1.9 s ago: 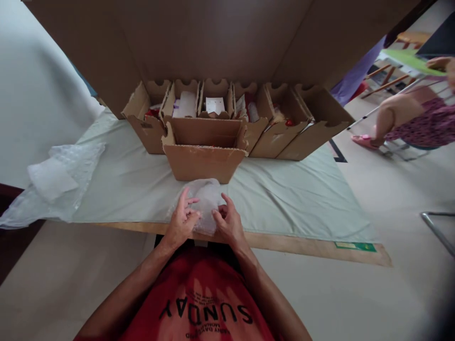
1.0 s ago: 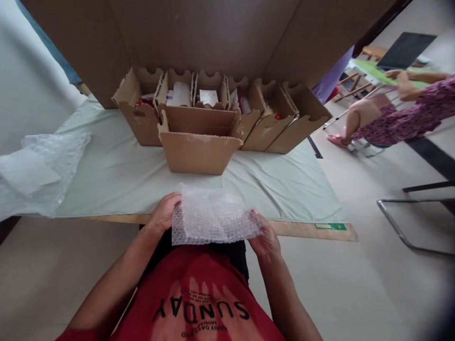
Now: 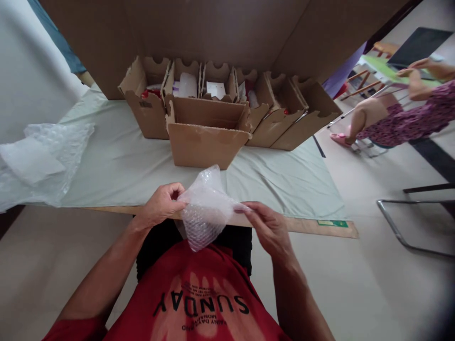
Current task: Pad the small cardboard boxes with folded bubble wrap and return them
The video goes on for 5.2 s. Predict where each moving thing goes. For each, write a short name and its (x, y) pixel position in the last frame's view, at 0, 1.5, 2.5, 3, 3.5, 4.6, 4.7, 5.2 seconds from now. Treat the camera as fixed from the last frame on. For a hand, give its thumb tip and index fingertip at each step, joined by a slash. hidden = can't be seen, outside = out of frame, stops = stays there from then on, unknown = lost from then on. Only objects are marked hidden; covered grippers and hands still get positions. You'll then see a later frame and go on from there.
small bubble wrap sheet: (206, 207) (214, 195) (206, 197) (213, 198) (211, 199) stops
left hand: (186, 201)/(182, 201) (198, 197)/(200, 183) (176, 218)/(190, 206) (164, 206)/(164, 208) (166, 197)/(164, 199) (220, 222)/(222, 204) stops
right hand: (242, 208)/(237, 210) (246, 202)/(243, 190) (254, 224)/(252, 213) (270, 211)/(270, 217) (262, 203)/(263, 208) (268, 200)/(273, 199) (273, 202)/(276, 203) (259, 207)/(265, 212)

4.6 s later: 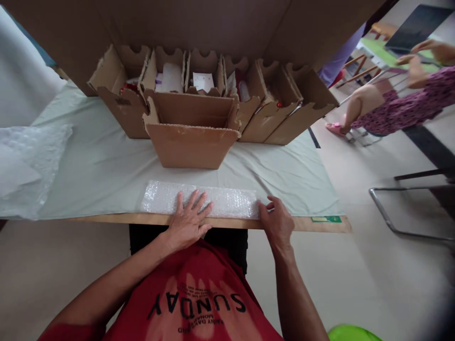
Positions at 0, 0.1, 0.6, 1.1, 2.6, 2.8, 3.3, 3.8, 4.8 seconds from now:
small bubble wrap sheet: (200, 201) (200, 200) (198, 200) (205, 205) (175, 201) (175, 201) (174, 199) (176, 202) (180, 196)
left hand: (211, 225)/(213, 205) (210, 226)/(212, 205) (210, 226)/(212, 206) (207, 234)/(214, 214) (170, 219)/(171, 223) (167, 219)/(163, 209) (175, 230)/(182, 220) (170, 225)/(171, 217) (168, 204)/(166, 195)
right hand: (260, 200)/(266, 197) (265, 202)/(268, 202) (251, 208)/(257, 212) (249, 218)/(259, 205) (187, 205)/(188, 199) (188, 204)/(189, 198) (191, 203)/(191, 190) (188, 215)/(183, 210) (188, 200)/(188, 186)

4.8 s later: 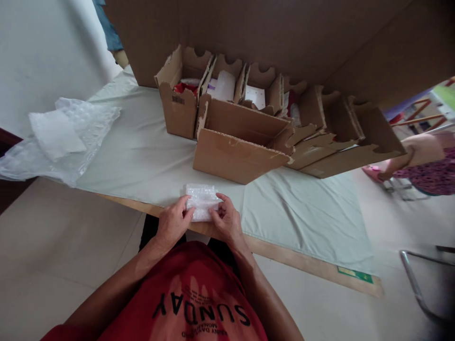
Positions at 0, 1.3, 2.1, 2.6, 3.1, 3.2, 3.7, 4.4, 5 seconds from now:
small bubble wrap sheet: (202, 203) (188, 212) (234, 218) (255, 154) (211, 119) (201, 112) (144, 68) stops
small cardboard box with snack packets: (240, 144) (240, 144) (240, 144) (240, 144) (240, 144) (240, 144) (235, 150) (273, 157) (218, 159)
left hand: (189, 208)/(189, 198) (184, 221)/(185, 203) (232, 210)/(240, 177) (212, 143)/(219, 133) (211, 141)/(220, 134) (209, 142)/(216, 128) (211, 163)/(202, 141) (223, 176)/(209, 150) (181, 186)/(176, 169)
right hand: (211, 209)/(213, 195) (197, 219)/(191, 216) (263, 204)/(252, 195) (270, 135)/(270, 138) unknown

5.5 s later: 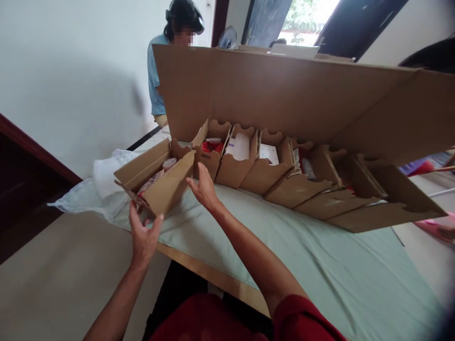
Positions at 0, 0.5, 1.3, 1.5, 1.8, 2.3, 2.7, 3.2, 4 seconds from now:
small cardboard box with snack packets: (159, 178) (153, 169) (176, 142) stops
left hand: (161, 212)/(134, 197) (161, 191)/(118, 179) (188, 164)/(156, 150) (186, 163)/(155, 148) (195, 170)/(178, 154) unknown
right hand: (191, 176)/(197, 163) (213, 217)/(208, 210) (222, 206)/(219, 196) (228, 192)/(227, 181) (237, 189)/(243, 179) (234, 187)/(240, 174) (253, 193)/(254, 188) (425, 218)/(410, 221) outside/(421, 222)

